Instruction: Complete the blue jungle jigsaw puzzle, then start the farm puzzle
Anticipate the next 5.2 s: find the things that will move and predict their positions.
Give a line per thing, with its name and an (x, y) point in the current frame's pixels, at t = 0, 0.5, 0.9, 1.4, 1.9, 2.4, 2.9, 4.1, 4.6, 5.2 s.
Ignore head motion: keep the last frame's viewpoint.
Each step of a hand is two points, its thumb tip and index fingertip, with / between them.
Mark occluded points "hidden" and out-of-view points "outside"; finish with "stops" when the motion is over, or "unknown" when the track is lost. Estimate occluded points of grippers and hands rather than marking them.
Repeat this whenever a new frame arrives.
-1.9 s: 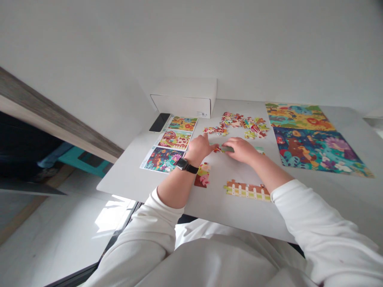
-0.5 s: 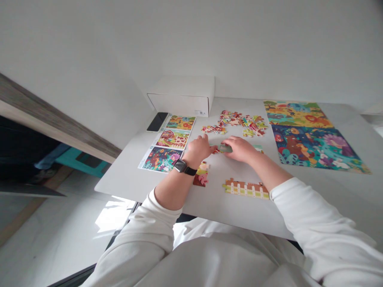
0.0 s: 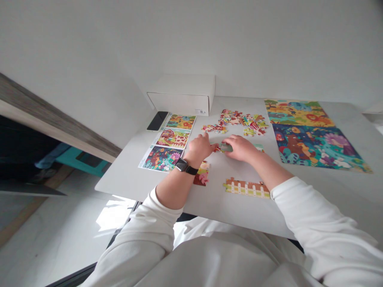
left hand: (217, 145)/(205, 136) (216, 145)/(204, 137) (216, 145)/(204, 137) (218, 146)/(204, 137) (212, 148)/(204, 141) (212, 149)/(205, 141) (211, 149)/(204, 141) (196, 132)/(199, 136) (199, 132)/(204, 132) (212, 135)/(208, 142)
right hand: (226, 152)/(222, 144) (225, 152)/(221, 146) (225, 152)/(221, 149) (225, 152)/(222, 149) (225, 152)/(221, 149) (225, 152)/(221, 150) (226, 152)/(220, 144) (247, 133)/(243, 127) (264, 132)/(263, 126) (253, 136)/(253, 128)

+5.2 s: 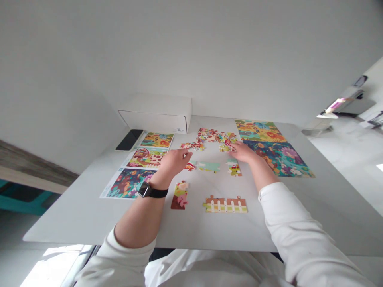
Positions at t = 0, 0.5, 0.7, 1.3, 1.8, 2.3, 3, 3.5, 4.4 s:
red barn wall puzzle piece: hidden hidden hidden hidden hidden hidden hidden (184, 139) (197, 142)
left hand: (191, 154)/(187, 161) (191, 155)/(188, 160) (191, 156)/(188, 161) (190, 156)/(187, 160) (190, 157)/(188, 159) (189, 155)/(190, 151) (188, 151)/(189, 144) (186, 145)/(186, 139) (200, 143)/(195, 139)
right hand: (228, 152)/(228, 145) (220, 159)/(217, 151) (220, 159)/(218, 149) (230, 152)/(234, 142) (230, 148)/(231, 140) (214, 148)/(217, 140) (228, 145)/(226, 144) (199, 154)/(195, 144) (215, 148)/(212, 141)

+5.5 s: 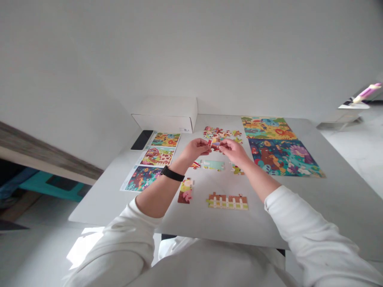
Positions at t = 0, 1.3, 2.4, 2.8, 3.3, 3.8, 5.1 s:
red barn wall puzzle piece: (211, 146) (212, 173) (188, 170) (190, 171) (191, 173) (191, 173) (183, 176)
small pink and blue puzzle piece: (218, 144) (223, 172) (228, 173) (227, 174) (227, 174) (226, 175) (224, 180)
left hand: (213, 146)/(206, 146) (209, 176)/(207, 176) (185, 172)/(185, 172) (184, 172)/(184, 170) (187, 176)/(189, 175) (187, 176)/(188, 176) (184, 199)/(187, 182)
right hand: (217, 147)/(217, 146) (226, 174)/(225, 171) (226, 174)/(225, 173) (225, 176)/(224, 175) (225, 177)/(224, 176) (226, 178)/(223, 177) (224, 184)/(220, 182)

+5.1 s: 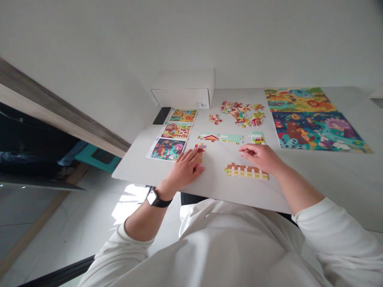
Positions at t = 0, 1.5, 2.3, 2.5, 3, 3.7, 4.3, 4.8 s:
pink pig puzzle piece: hidden hidden hidden hidden hidden (221, 99) (214, 104) (221, 106)
left hand: (202, 167)/(204, 153) (222, 151)/(224, 137) (221, 139)/(222, 128) (219, 122)/(219, 115) (228, 105)/(223, 102) (224, 106)/(221, 104) (219, 108)/(217, 107) (224, 107)/(222, 107)
right hand: (242, 155)/(238, 154) (242, 151)/(242, 140) (243, 150)/(243, 141) (244, 150)/(243, 140) (252, 141)/(248, 134) (244, 107)/(243, 103) (233, 106)/(232, 108) (230, 105)/(226, 103)

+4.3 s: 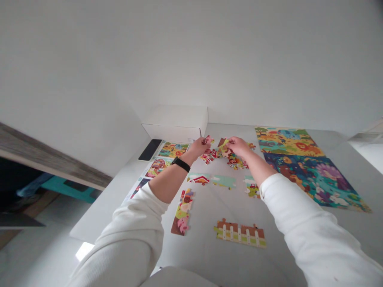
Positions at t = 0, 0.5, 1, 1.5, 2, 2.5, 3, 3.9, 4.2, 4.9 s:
brown and green puzzle piece: (223, 144) (222, 146) (211, 149) (219, 185) (240, 205) (234, 209) (229, 209) (223, 213) (209, 226) (217, 226)
left hand: (211, 146)/(210, 144) (217, 146)/(215, 145) (210, 148)/(208, 151) (216, 189)/(212, 188) (210, 205)/(211, 195) (228, 215)/(231, 205) (226, 218)/(227, 204) (221, 219)/(226, 206) (207, 230)/(213, 224) (210, 232)/(217, 232)
right hand: (226, 144)/(225, 145) (223, 144)/(219, 141) (225, 145)/(222, 142) (225, 190)/(222, 184) (246, 211)/(243, 199) (243, 215)/(238, 200) (242, 218)/(238, 202) (246, 218)/(242, 203) (248, 216)/(242, 207) (236, 233)/(228, 230)

